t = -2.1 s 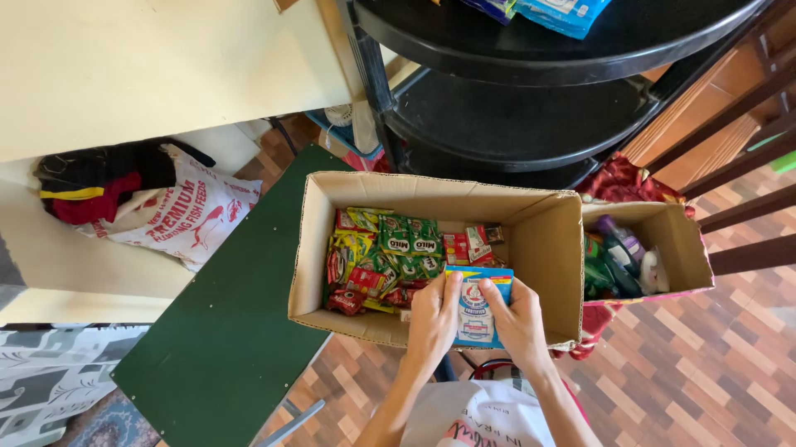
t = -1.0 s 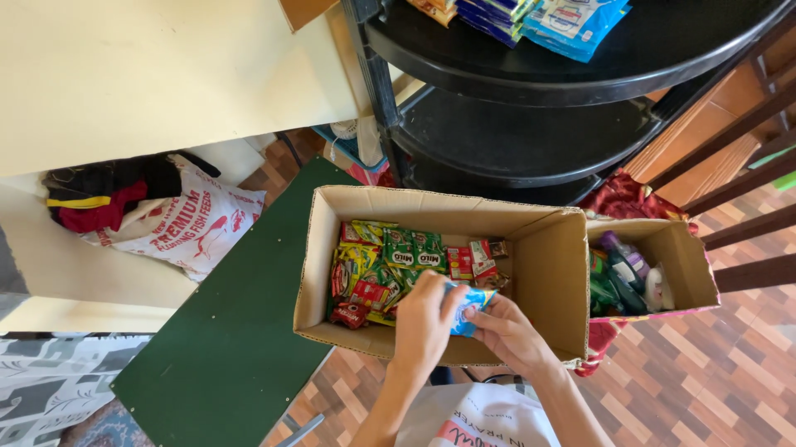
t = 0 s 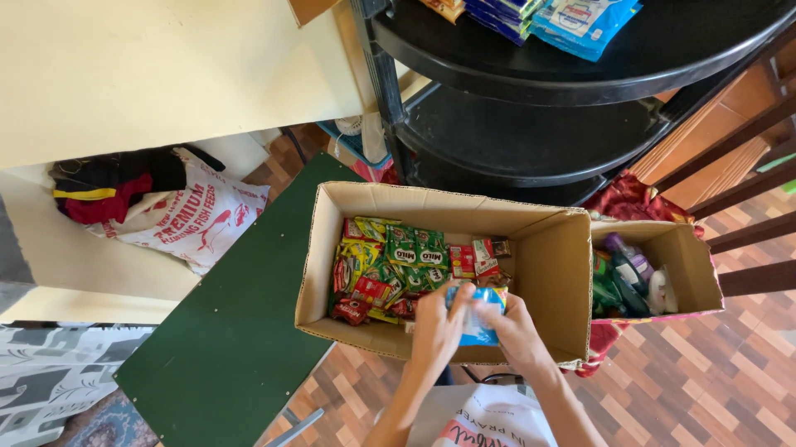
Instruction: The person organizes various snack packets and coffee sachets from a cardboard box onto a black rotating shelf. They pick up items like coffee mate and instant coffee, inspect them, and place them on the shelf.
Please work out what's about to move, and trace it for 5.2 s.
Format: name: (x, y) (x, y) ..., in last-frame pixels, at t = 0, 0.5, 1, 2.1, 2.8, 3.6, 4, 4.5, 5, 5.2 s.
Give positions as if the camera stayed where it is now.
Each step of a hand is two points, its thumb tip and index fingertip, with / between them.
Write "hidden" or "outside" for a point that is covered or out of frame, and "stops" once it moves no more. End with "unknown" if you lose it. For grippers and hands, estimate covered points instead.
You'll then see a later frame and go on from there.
blue Bear Brand milk sachet: (479, 315) (474, 311) (476, 314) (494, 317) (493, 313) (493, 333) (507, 327) (508, 382) stops
left hand: (470, 286)/(467, 299) (459, 285)/(465, 299) (470, 303)/(470, 298) (478, 291)/(477, 311) (473, 296)/(479, 303) (477, 308)/(475, 310) (489, 333)/(483, 332) (488, 353)/(492, 357) (499, 362)/(508, 354) (498, 361)/(504, 350)
right hand: (478, 303)/(473, 304) (473, 297)/(470, 300) (481, 313)/(478, 311) (508, 282)/(503, 302) (520, 271)/(512, 291) (515, 287)/(503, 306) (571, 288)/(554, 292) (525, 367)/(520, 363) (523, 378)/(522, 367) (518, 373)/(517, 367)

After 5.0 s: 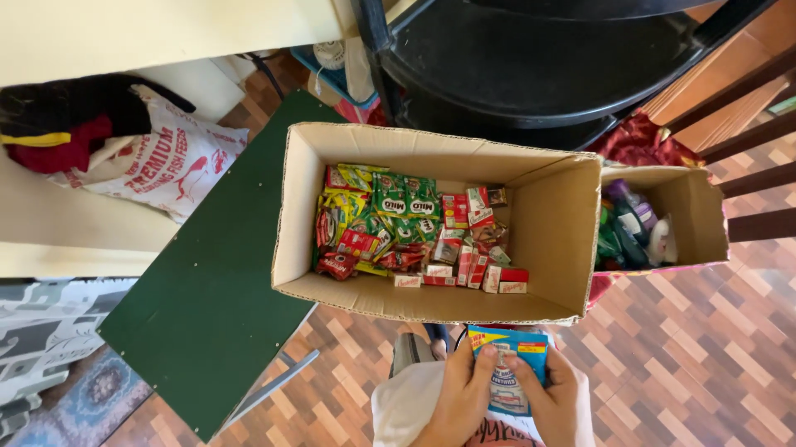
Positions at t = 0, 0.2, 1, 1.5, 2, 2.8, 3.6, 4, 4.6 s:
blue Bear Brand milk sachet: (507, 369) (501, 367) (497, 299) (530, 245) (587, 122) outside outside outside outside
left hand: (491, 346)/(501, 335) (490, 346)/(497, 332) (492, 273)/(479, 269) (514, 227)/(497, 202) (550, 123)/(574, 75) outside outside outside outside
right hand: (515, 359)/(514, 346) (510, 354)/(509, 347) (514, 303)/(538, 274) (551, 253)/(571, 196) (623, 135)/(644, 67) (662, 2)/outside outside outside outside

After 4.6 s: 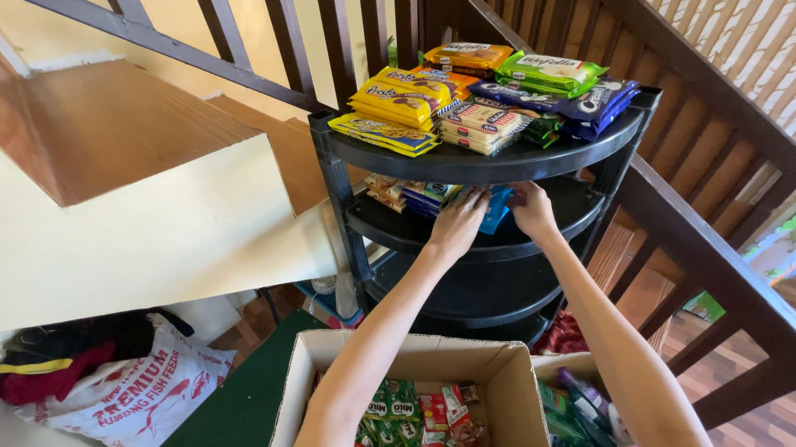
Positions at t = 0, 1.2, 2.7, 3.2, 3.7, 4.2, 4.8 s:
blue Bear Brand milk sachet: (499, 199) (480, 194) stops
red Great Taste coffee sachet: hidden hidden hidden hidden (453, 419) outside outside
left hand: (472, 215)/(485, 191) (474, 234)/(479, 218) (361, 422)/(359, 420) (367, 413)/(376, 402) (441, 418)/(433, 393) outside (384, 443)/(384, 428)
right hand: (511, 202)/(508, 184) (486, 228)/(487, 219) outside/(379, 446) (389, 422)/(385, 414) (474, 422)/(465, 396) outside outside

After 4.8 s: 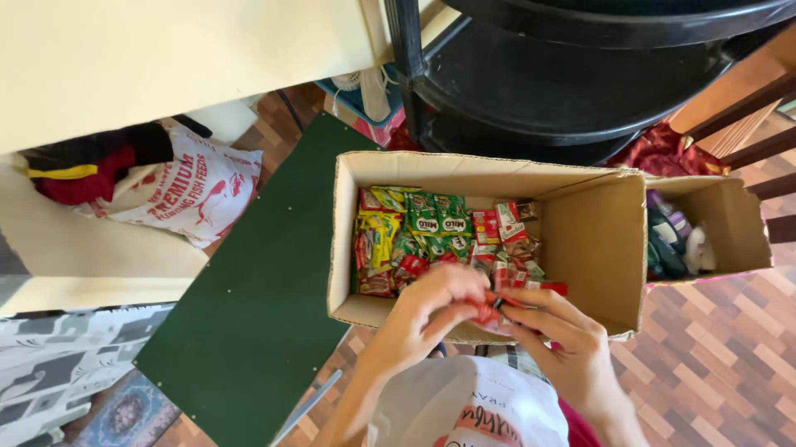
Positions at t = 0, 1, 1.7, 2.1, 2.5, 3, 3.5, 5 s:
red Great Taste coffee sachet: (485, 310) (476, 300) (499, 286) (487, 275) (496, 277) (463, 273) (466, 270) (507, 274)
left hand: (476, 312)/(477, 297) (447, 293)/(451, 286) (470, 296)/(471, 267) (468, 287)/(465, 248) (477, 314)/(487, 257) (457, 276)/(449, 254) (449, 263)/(449, 272) (483, 324)/(469, 313)
right hand: (510, 328)/(509, 310) (504, 307)/(503, 302) (535, 278)/(515, 278) (486, 302)/(504, 248) (522, 275)/(503, 241) (502, 280)/(501, 257) (492, 264)/(482, 265) (505, 328)/(520, 319)

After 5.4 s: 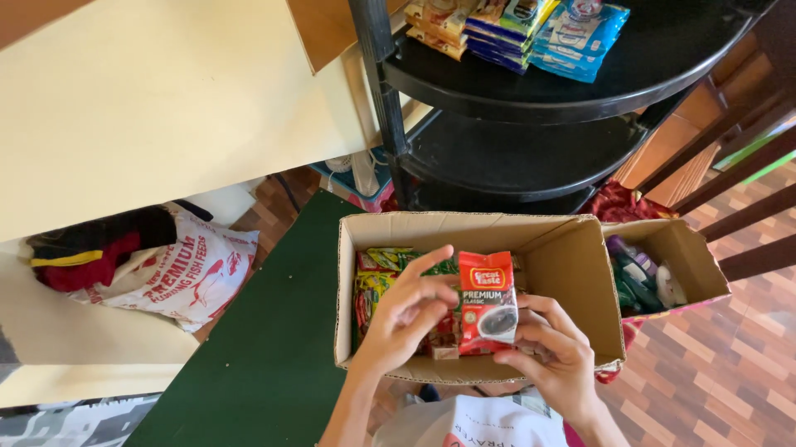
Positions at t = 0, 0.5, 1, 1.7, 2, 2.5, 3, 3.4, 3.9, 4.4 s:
red Great Taste coffee sachet: (486, 303) (498, 325) (504, 334) (505, 340) (492, 321) (491, 314) (488, 276) (466, 204) (450, 122) (439, 44)
left hand: (446, 311)/(451, 304) (464, 315)/(478, 294) (477, 319)/(488, 306) (473, 311)/(489, 300) (472, 303)/(477, 271) (467, 299)/(485, 285) (471, 277)/(476, 274) (443, 207)/(448, 204) (439, 144)/(434, 114) (426, 58)/(417, 32)
right hand: (499, 354)/(504, 337) (532, 327)/(524, 280) (533, 320)/(520, 308) (542, 326)/(515, 304) (521, 307)/(500, 281) (514, 305)/(500, 285) (512, 264)/(500, 248) (497, 221)/(499, 216) (474, 130)/(475, 134) (450, 66)/(456, 58)

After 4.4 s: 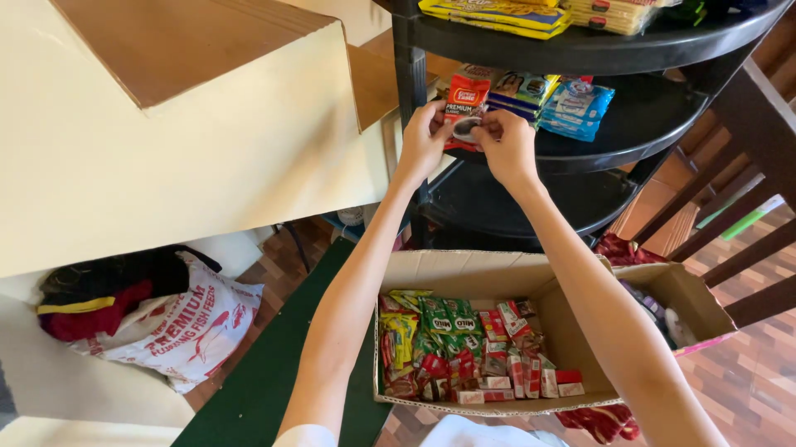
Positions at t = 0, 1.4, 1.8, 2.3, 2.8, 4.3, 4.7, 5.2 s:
red Great Taste coffee sachet: (465, 113) (465, 96) (465, 91) hidden hidden hidden hidden hidden
left hand: (453, 123)/(446, 104) (438, 129)/(450, 88) (440, 128)/(447, 88) (474, 218)/(474, 212) (443, 305)/(447, 301) (408, 303)/(400, 298) (411, 304)/(410, 301) (411, 278)/(406, 272)
right hand: (476, 129)/(480, 123) (466, 116)/(471, 115) (472, 122)/(473, 111) (482, 226)/(480, 216) (458, 310)/(457, 303) (462, 346)/(440, 329) (457, 346)/(440, 319) (435, 351)/(400, 326)

